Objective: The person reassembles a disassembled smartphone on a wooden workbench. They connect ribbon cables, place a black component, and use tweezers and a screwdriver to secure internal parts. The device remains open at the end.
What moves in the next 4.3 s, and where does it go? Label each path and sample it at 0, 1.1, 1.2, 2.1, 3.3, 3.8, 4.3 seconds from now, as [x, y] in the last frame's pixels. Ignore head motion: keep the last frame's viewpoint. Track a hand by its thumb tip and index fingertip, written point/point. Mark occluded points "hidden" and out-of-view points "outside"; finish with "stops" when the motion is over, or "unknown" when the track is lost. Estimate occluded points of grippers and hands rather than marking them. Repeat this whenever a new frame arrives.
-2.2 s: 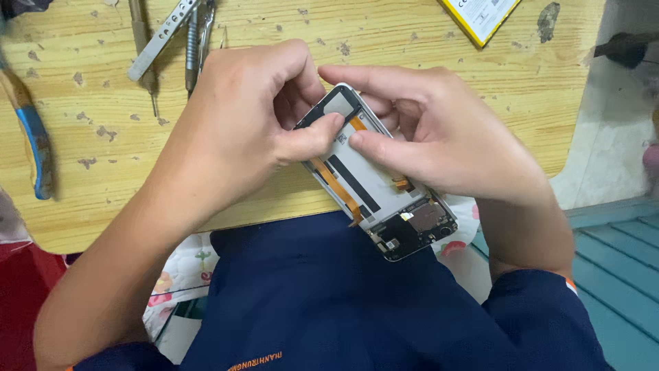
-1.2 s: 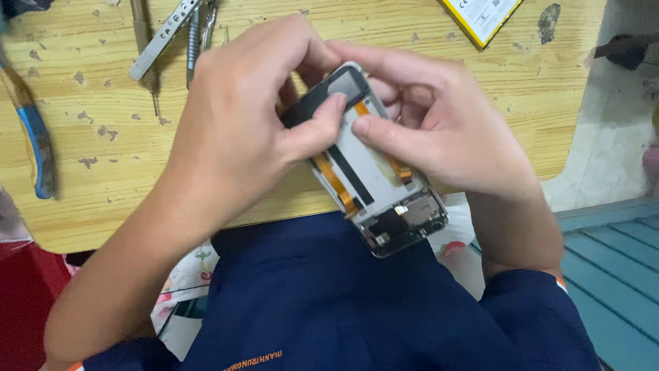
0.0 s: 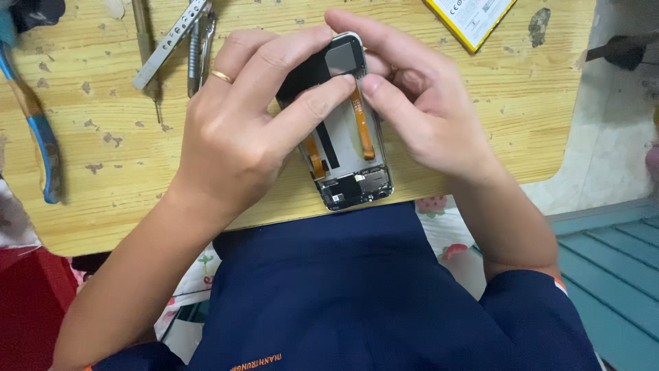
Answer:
opened smartphone body: [340, 126] [355, 130] [351, 133] [351, 148] [356, 154] [346, 145] [349, 141]
left hand: [319, 65]/[344, 74] [329, 93]/[357, 80] [323, 80]/[347, 80] [318, 92]/[330, 87] [305, 87]/[334, 84] [317, 93]/[329, 70] [307, 82]/[330, 85]
right hand: [361, 75]/[335, 19] [367, 76]/[334, 27] [362, 82]/[334, 24] [344, 99]/[325, 28] [346, 105]/[319, 36] [346, 105]/[330, 31] [347, 101]/[338, 18]

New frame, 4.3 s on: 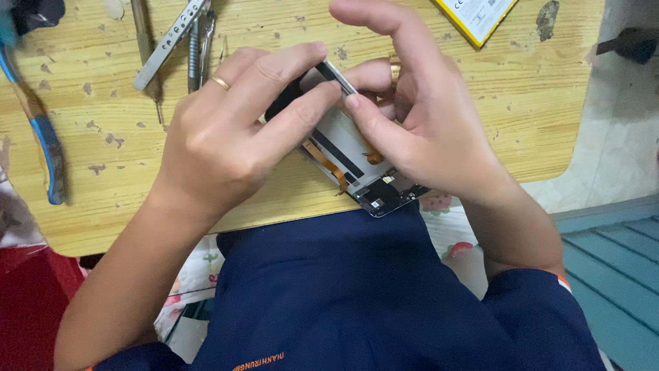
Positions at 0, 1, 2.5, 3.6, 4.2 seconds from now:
opened smartphone body: [350, 141] [349, 145] [362, 139] [356, 74] [361, 80]
perforated silver tweezers: [177, 31] [177, 31] [177, 31] outside [77, 18]
left hand: [306, 81]/[331, 84] [304, 87]/[328, 87] [301, 105]/[327, 92] [191, 10]/[178, 8] [102, 30]/[77, 47]
right hand: [348, 99]/[338, 15] [355, 101]/[334, 23] [357, 80]/[351, 3] [351, 121]/[328, 21] [354, 112]/[323, 49]

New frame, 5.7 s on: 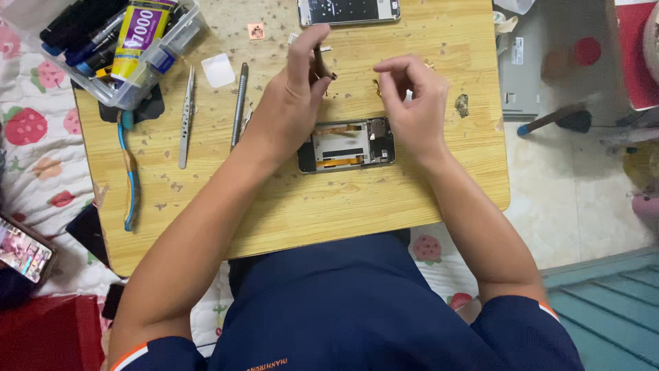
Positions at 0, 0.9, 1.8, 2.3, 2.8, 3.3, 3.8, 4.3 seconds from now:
bronze precision screwdriver: [320, 64] [302, 83] [316, 95] [300, 110] [304, 110] stops
left hand: [324, 83]/[322, 32] [319, 97]/[282, 42] [327, 111]/[308, 68] [303, 118]/[296, 89] [311, 117]/[309, 90] [309, 109]/[322, 96] stops
right hand: [382, 75]/[372, 73] [331, 115]/[340, 119] [329, 116]/[342, 121] [315, 174]/[310, 124] [318, 173]/[313, 125] stops

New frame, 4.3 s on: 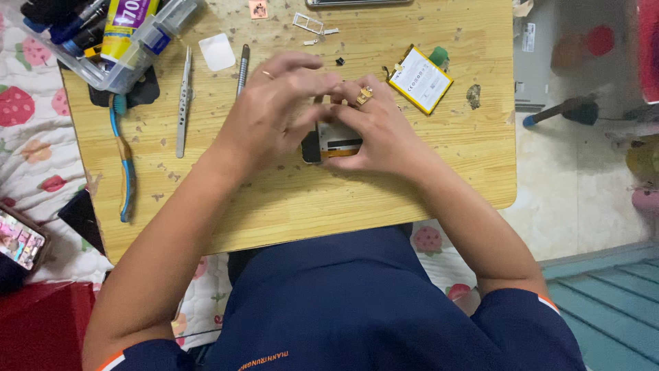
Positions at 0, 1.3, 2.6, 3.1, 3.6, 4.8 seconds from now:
bronze precision screwdriver: [318, 100] [316, 101] [317, 101] [314, 96] [316, 97] [345, 53]
left hand: [315, 95]/[331, 80] [328, 108]/[329, 80] [317, 108]/[333, 84] [329, 102]/[328, 76] [324, 101]/[330, 77] [347, 71]/[353, 27]
right hand: [322, 160]/[317, 113] [325, 160]/[314, 137] [334, 158]/[350, 136] [334, 157]/[351, 137] [334, 158]/[351, 137] [335, 158]/[356, 137]

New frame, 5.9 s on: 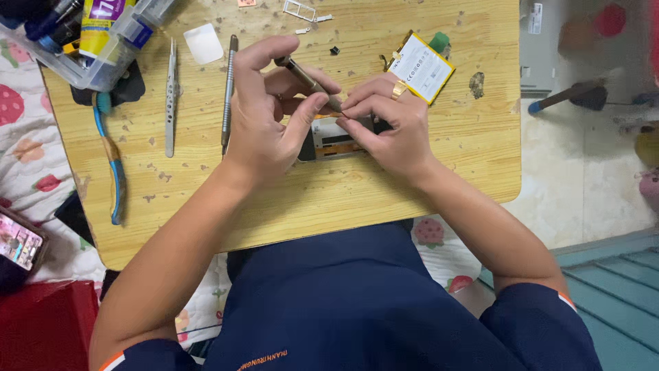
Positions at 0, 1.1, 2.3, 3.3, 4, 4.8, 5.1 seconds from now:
bronze precision screwdriver: [311, 83] [315, 89] [286, 98] hidden hidden hidden hidden
left hand: [324, 96]/[293, 52] [326, 101]/[300, 58] [292, 104]/[283, 81] [282, 104]/[291, 99] [280, 99]/[294, 93] [279, 106]/[306, 98] [281, 109]/[315, 94]
right hand: [337, 114]/[347, 119] [338, 113]/[350, 118] [318, 164]/[305, 126] stops

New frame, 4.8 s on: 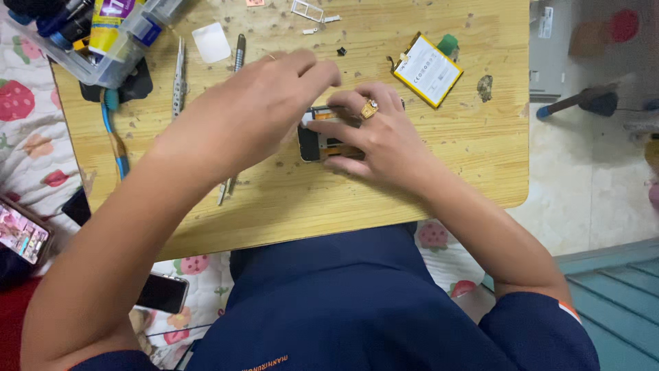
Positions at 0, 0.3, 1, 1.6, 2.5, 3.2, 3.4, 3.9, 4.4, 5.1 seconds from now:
bronze precision screwdriver: hidden hidden hidden [328, 73] [323, 91] hidden hidden hidden hidden hidden
left hand: [286, 106]/[314, 97] [288, 109]/[323, 93] [336, 48]/[363, 25] [331, 65]/[350, 28] [327, 83]/[339, 48] [314, 114]/[330, 98] [313, 115]/[327, 102] [310, 116]/[345, 101] [308, 121]/[336, 111] [306, 124]/[345, 112]
right hand: [321, 160]/[310, 125] [320, 161]/[311, 125] [374, 93]/[370, 96] [364, 97]/[369, 71] [357, 99]/[366, 101] [331, 158]/[333, 100] [330, 155]/[332, 101] [332, 154]/[339, 105] stops

